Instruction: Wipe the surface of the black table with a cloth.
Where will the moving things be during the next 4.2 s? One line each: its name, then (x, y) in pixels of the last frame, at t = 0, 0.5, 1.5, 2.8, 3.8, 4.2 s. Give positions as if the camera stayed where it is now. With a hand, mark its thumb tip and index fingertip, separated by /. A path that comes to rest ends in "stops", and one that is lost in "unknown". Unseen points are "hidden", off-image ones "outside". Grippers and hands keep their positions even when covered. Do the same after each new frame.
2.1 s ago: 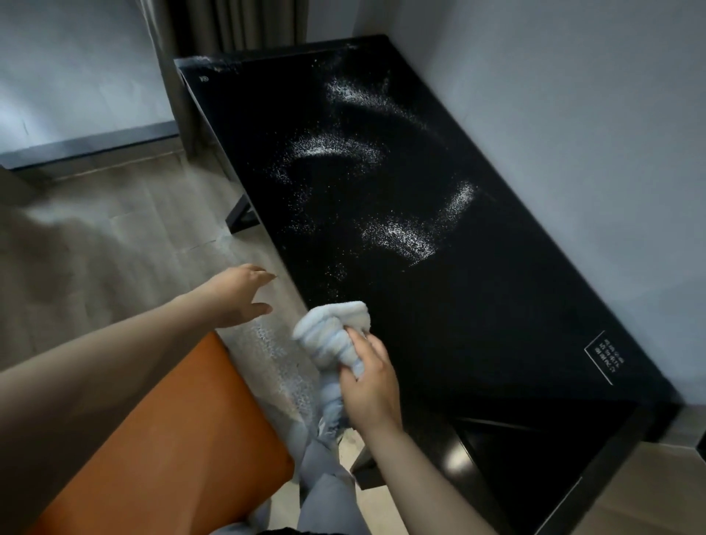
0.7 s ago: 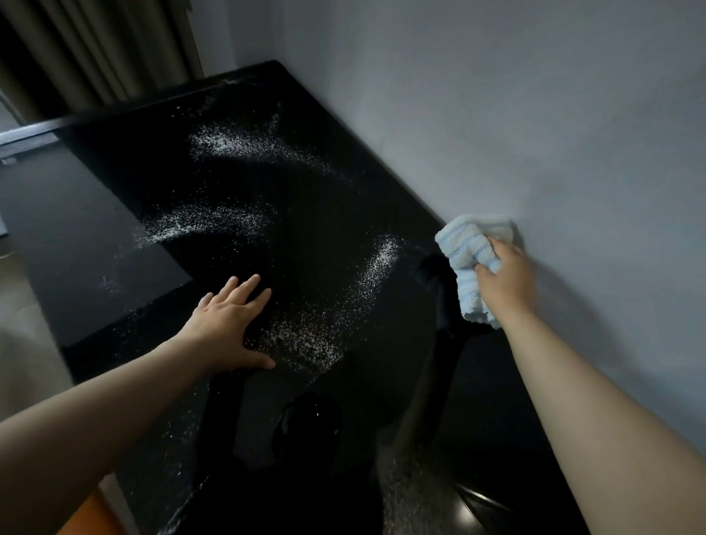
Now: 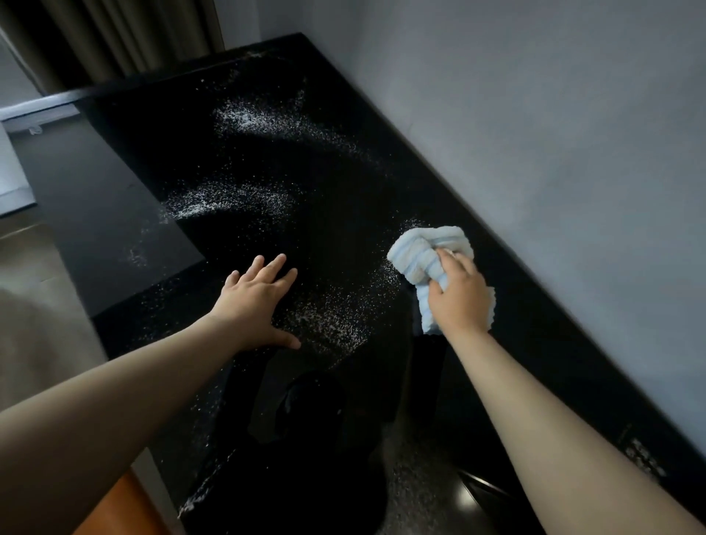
light blue striped cloth: (430, 268) (390, 293) (330, 342) (238, 422) outside outside
left hand: (302, 346)/(295, 263) (262, 368)/(247, 280) (200, 403)/(186, 312) (157, 430)/(154, 346) outside outside
right hand: (437, 280)/(440, 251) (398, 308)/(398, 274) (337, 358)/(336, 319) (227, 431)/(252, 391) outside/(106, 508) outside

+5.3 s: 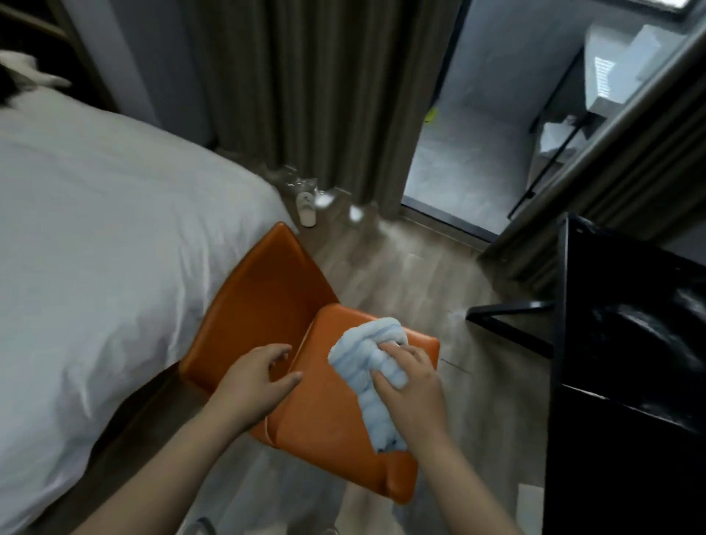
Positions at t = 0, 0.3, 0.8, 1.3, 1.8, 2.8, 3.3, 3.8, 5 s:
light blue striped cloth: (371, 370) (264, 352) (200, 308) (228, 231) (246, 192) (384, 168) (429, 160) (526, 202) outside
left hand: (304, 367)/(292, 338) (168, 360)/(162, 332) (86, 309)/(93, 286) (136, 220)/(143, 206) (185, 163)/(197, 154) (362, 139)/(377, 137) (418, 137)/(436, 139) (517, 164)/(537, 167) (695, 268)/outside
right hand: (376, 366)/(378, 344) (271, 347)/(277, 322) (207, 303)/(219, 282) (232, 227)/(245, 212) (250, 189)/(268, 179) (388, 166)/(405, 168) (435, 165)/(446, 152) (530, 200)/(550, 207) outside

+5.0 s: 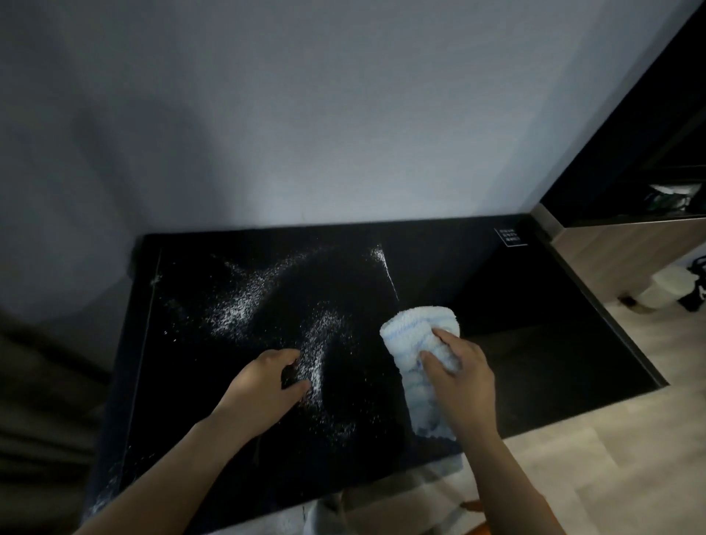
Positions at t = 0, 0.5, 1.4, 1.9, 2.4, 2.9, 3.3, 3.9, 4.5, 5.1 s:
light blue striped cloth: (418, 357) (404, 256) (374, 229) (377, 241) (383, 260) (388, 284) (393, 303) (403, 330) (410, 348) (431, 397)
left hand: (311, 376)/(300, 344) (336, 298)/(315, 281) (345, 304)/(320, 261) (346, 304)/(321, 261) (346, 305)/(321, 262) (356, 331)/(335, 288) (357, 377)/(334, 315) (351, 386)/(333, 322) (350, 384)/(334, 321) (369, 420)/(352, 358)
right hand: (425, 353)/(434, 328) (408, 249)/(411, 236) (376, 221)/(377, 212) (379, 234)/(379, 227) (383, 254)/(384, 245) (389, 278)/(390, 268) (395, 298)/(397, 285) (407, 326)/(405, 315) (411, 343)/(416, 329) (433, 393)/(438, 375)

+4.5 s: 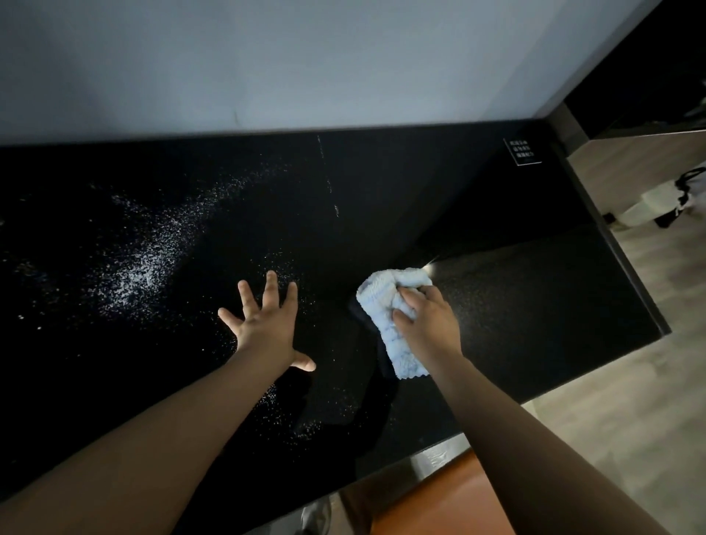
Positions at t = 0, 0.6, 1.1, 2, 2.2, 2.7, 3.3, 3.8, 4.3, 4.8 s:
light blue striped cloth: (393, 312) (418, 376) (435, 423) (456, 477) (443, 423) (375, 302) (334, 165) (309, 142) (309, 155) (318, 187)
left hand: (314, 366)/(290, 281) (339, 417)/(316, 336) (331, 470)/(282, 384) (330, 475)/(285, 387) (318, 454)/(271, 378) (249, 354)/(210, 292) (254, 270)/(219, 216) (259, 276)/(220, 214) stops
right hand: (395, 308)/(401, 286) (421, 373)/(428, 346) (439, 419)/(444, 388) (467, 468)/(469, 428) (453, 416)/(461, 376) (381, 286)/(394, 254) (335, 148)/(340, 129) (309, 126)/(312, 112) (306, 141)/(311, 136) (316, 174)/(320, 165)

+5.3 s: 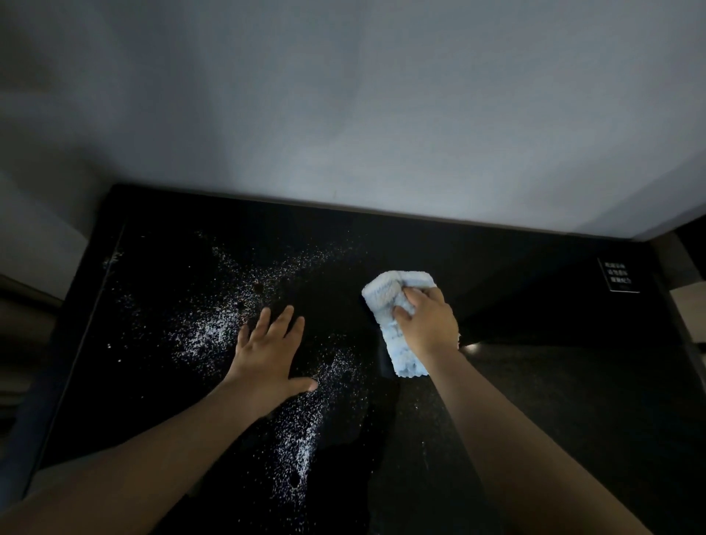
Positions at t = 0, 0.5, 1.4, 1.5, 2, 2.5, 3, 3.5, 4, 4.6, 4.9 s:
light blue striped cloth: (397, 314) (397, 360) (397, 461) (398, 474) outside outside outside outside (381, 423) (365, 271) (368, 241)
left hand: (317, 379)/(300, 310) (281, 459)/(270, 371) (260, 481)/(270, 372) (261, 483)/(270, 372) outside/(253, 453) outside/(241, 476) outside/(243, 476) outside/(230, 460) (229, 456)/(216, 384) (253, 395)/(224, 291) (254, 394)/(229, 291)
right hand: (398, 305)/(405, 287) (399, 352)/(409, 329) (400, 455)/(413, 427) (400, 466)/(414, 437) outside/(421, 512) outside outside outside/(428, 509) (388, 403)/(408, 368) (368, 254)/(380, 233) (369, 223)/(375, 209)

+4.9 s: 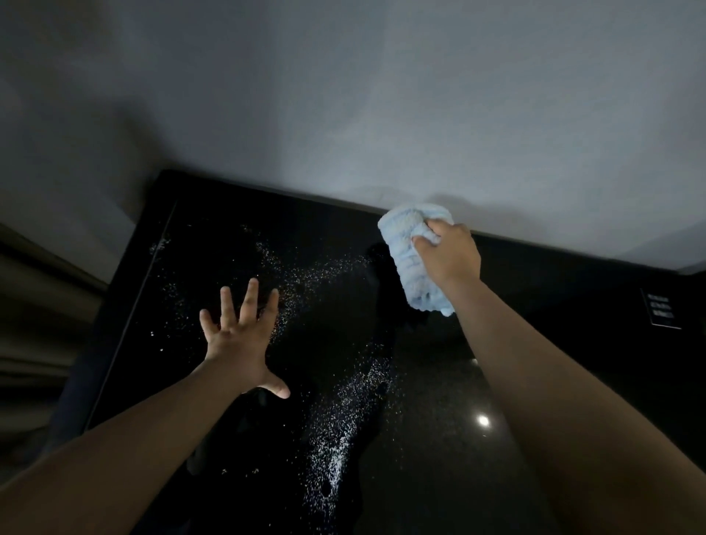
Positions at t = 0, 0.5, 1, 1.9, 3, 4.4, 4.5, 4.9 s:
light blue striped cloth: (416, 252) (396, 240) (398, 264) (395, 337) (386, 441) outside outside outside
left hand: (291, 397)/(273, 289) (291, 396)/(273, 290) (291, 398)/(275, 290) (289, 399)/(268, 301) (256, 510)/(265, 395) outside/(260, 467) outside/(258, 490) outside/(251, 502)
right hand: (420, 234)/(426, 220) (397, 225)/(402, 220) (399, 250)/(405, 243) (394, 327)/(405, 308) (386, 432)/(403, 405) outside outside outside

